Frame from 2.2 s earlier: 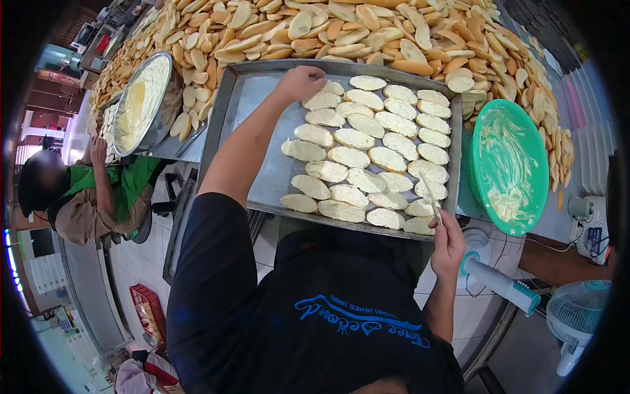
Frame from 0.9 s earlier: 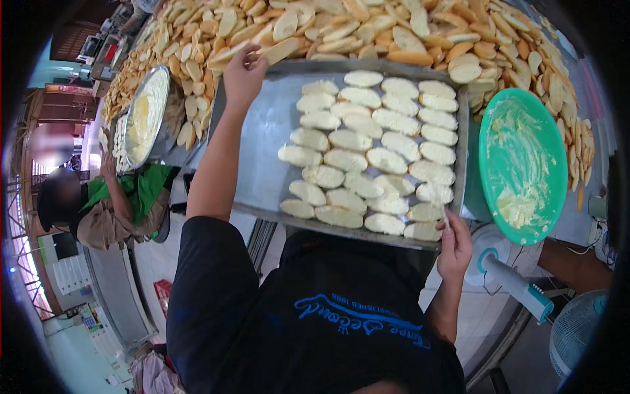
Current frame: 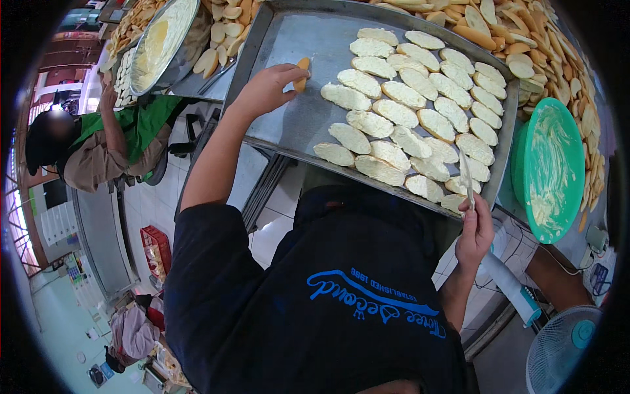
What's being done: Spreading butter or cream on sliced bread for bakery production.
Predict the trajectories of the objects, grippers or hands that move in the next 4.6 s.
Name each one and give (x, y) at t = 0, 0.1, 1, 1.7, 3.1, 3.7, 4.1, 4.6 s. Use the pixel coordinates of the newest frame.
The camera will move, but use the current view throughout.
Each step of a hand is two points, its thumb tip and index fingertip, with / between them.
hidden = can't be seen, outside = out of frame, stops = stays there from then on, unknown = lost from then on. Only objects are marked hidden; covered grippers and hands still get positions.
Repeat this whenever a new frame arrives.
butter spatula: (467, 177) (467, 178) (468, 178) (464, 174) (459, 144) (496, 154) (474, 157) (478, 146)
oval bread slice: (302, 75) (299, 78) (301, 75) (299, 65) (465, 151) (449, 144) (457, 159) (447, 150)
left hand: (294, 90)/(306, 73) (291, 90)/(298, 73) (301, 83)/(297, 66) (302, 76)/(299, 58) (445, 124)/(465, 115) (430, 134)/(455, 114) (443, 160)/(459, 121) (431, 150)/(449, 116)
right hand: (468, 211)/(468, 193) (469, 211)/(470, 193) (472, 210)/(473, 192) (470, 206)/(470, 189) (474, 180)/(483, 161) (502, 194)/(510, 179) (483, 189)/(492, 176) (481, 188)/(493, 173)

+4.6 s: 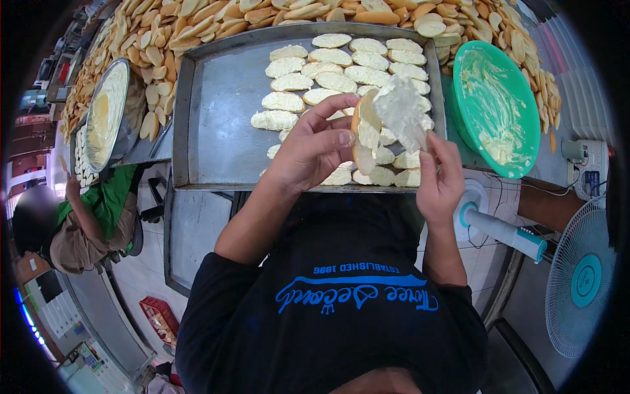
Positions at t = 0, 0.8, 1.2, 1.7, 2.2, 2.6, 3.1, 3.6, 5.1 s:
butter spatula: (404, 116) (377, 122) (374, 157) (369, 144) (373, 150) (385, 137) (384, 141) (371, 137) (375, 163)
oval bread slice: (366, 131) (360, 123) (336, 101) (322, 120) (325, 152) (328, 153) (330, 153) (339, 159) (323, 173)
left hand: (350, 138)/(359, 100) (347, 119)/(349, 93) (327, 109)/(324, 84) (337, 149)/(287, 97) (348, 169)/(299, 155) (351, 166)/(295, 159) (351, 162)/(296, 165) (357, 170)/(306, 167) (354, 189)/(293, 164)
right hand: (423, 153)/(427, 134) (403, 153)/(399, 135) (407, 176)/(401, 159) (406, 171)/(402, 152) (409, 177)/(407, 156) (426, 171)/(424, 152) (428, 176)/(418, 153) (394, 175)/(383, 149) (413, 176)/(408, 152)

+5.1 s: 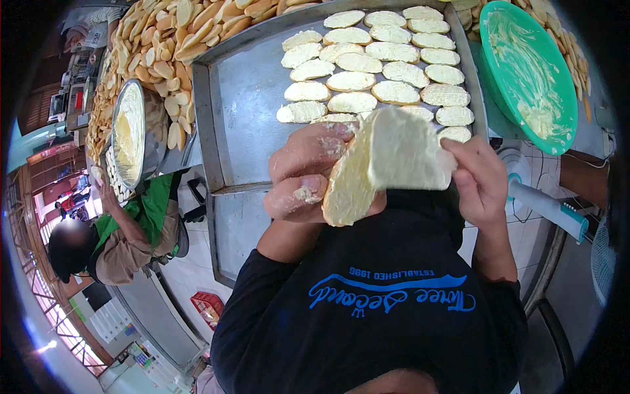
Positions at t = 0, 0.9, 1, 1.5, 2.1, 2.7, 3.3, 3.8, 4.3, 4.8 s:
butter spatula: (411, 152) (458, 110) (459, 110) (471, 123) (460, 122) (474, 121) (473, 128) (462, 121) (469, 130) (475, 129)
oval bread slice: (351, 177) (267, 90) (264, 80) (267, 46) (277, 37) (302, 28) stops
left hand: (389, 187)/(316, 174) (282, 106)/(250, 77) (272, 93)/(251, 67) (260, 43)/(262, 46) (266, 44)/(268, 40) (289, 37)/(284, 35) (280, 37)/(274, 36) (236, 40)/(234, 26) outside outside
right hand: (452, 164)/(445, 138) (482, 143)/(478, 124) (483, 144)/(479, 125) (492, 159)/(489, 141) (483, 154)/(478, 136) (491, 156)/(486, 140) (489, 161)/(486, 144) (483, 153)/(479, 137) (486, 160)/(482, 144) (490, 156)/(486, 140)

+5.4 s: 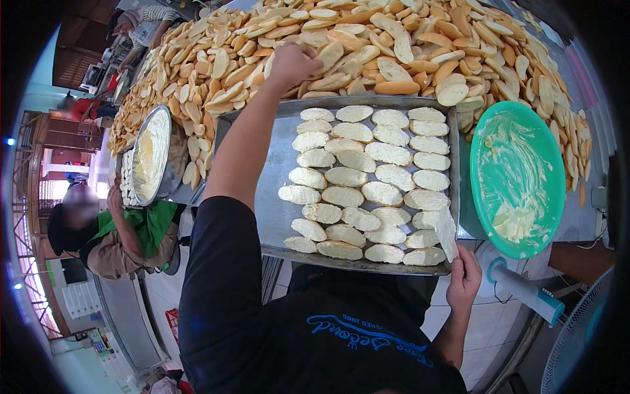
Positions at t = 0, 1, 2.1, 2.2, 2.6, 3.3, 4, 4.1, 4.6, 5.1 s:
butter spatula: (447, 234) (445, 231) (447, 221) (487, 219) (539, 224) (526, 219) (498, 182) (491, 178) (498, 159) (465, 172)
long oval bread slice: hidden hidden hidden hidden (224, 84) (229, 161) (235, 175) (239, 180) (258, 185) (354, 199)
left hand: (318, 65)/(310, 58) (266, 68)/(270, 50) (252, 67)/(260, 47) (247, 60)/(244, 41) (223, 92)/(221, 80) (223, 168)/(222, 154) (225, 183)/(232, 165) (228, 186)/(237, 168) (244, 193)/(257, 167) (322, 196)/(365, 177)
right hand: (456, 259)/(455, 244) (454, 257)/(453, 243) (466, 258)/(469, 241) (496, 262)/(501, 245) (563, 250)/(565, 244) (546, 233)/(547, 228) (522, 200)/(520, 190) (516, 197)/(513, 186) (519, 186)/(518, 174) (469, 228)/(473, 216)

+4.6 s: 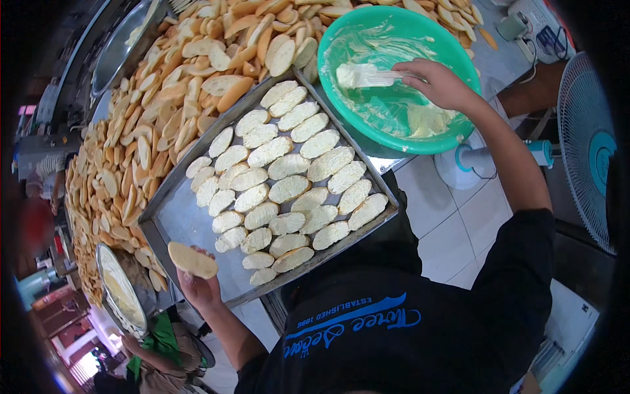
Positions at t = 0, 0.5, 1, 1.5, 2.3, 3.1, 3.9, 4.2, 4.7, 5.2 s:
butter spatula: (367, 76) (325, 121) (264, 209) (261, 222) (292, 190) (329, 159) (297, 194) (296, 199) (285, 201) (294, 186)
long oval bread slice: (192, 260) (244, 226) (246, 244) (244, 236) (248, 235) (278, 242) (227, 265) (231, 255) (242, 247) (246, 229)
left hand: (185, 275)/(182, 246) (219, 242)/(240, 202) (214, 250)/(232, 223) (217, 242)/(242, 225) (223, 244)/(236, 216) (254, 254)/(267, 224) (212, 278)/(221, 254) (216, 270)/(222, 239) (224, 259)/(228, 226) (225, 241)/(234, 208)
right hand: (406, 82)/(398, 72) (371, 164)/(367, 151) (312, 216)/(289, 210) (313, 232)/(296, 219) (327, 217)/(315, 203) (357, 201)/(347, 177) (327, 224)/(316, 209) (329, 230)/(316, 212) (324, 232)/(313, 219) (323, 222)/(314, 204)

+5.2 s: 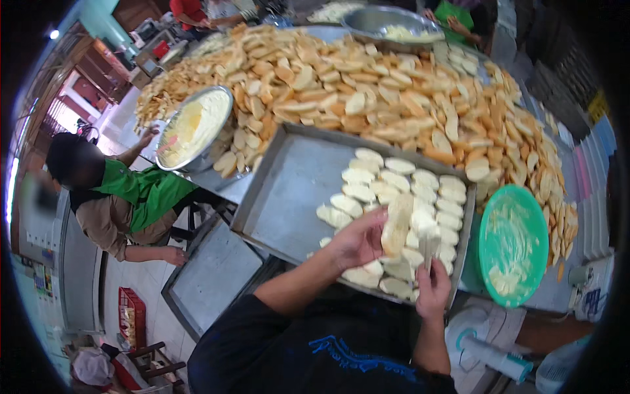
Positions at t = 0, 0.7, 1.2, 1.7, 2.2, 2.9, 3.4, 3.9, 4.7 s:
butter spatula: (427, 236) (417, 231) (429, 240) (422, 236) (453, 208) (452, 215) (470, 213) (439, 222) (452, 226)
long oval bread slice: (397, 226) (395, 234) (390, 234) (402, 231) (403, 240) (421, 211) (422, 222) (430, 217) (423, 217)
left hand: (381, 216)/(399, 207) (370, 212)/(401, 212) (375, 218)/(400, 211) (392, 224)/(403, 207) (387, 236)/(404, 219) (422, 232)/(418, 201) (410, 218)/(423, 199) (424, 203)/(432, 200) (410, 197)/(431, 204)
right hand: (419, 271)/(423, 257) (428, 268)/(432, 251) (453, 270)/(451, 253) (437, 270)/(438, 256) (454, 256)/(457, 240) (453, 265)/(457, 247) (461, 261)/(469, 242) (456, 261)/(456, 245) (463, 264)/(465, 249)

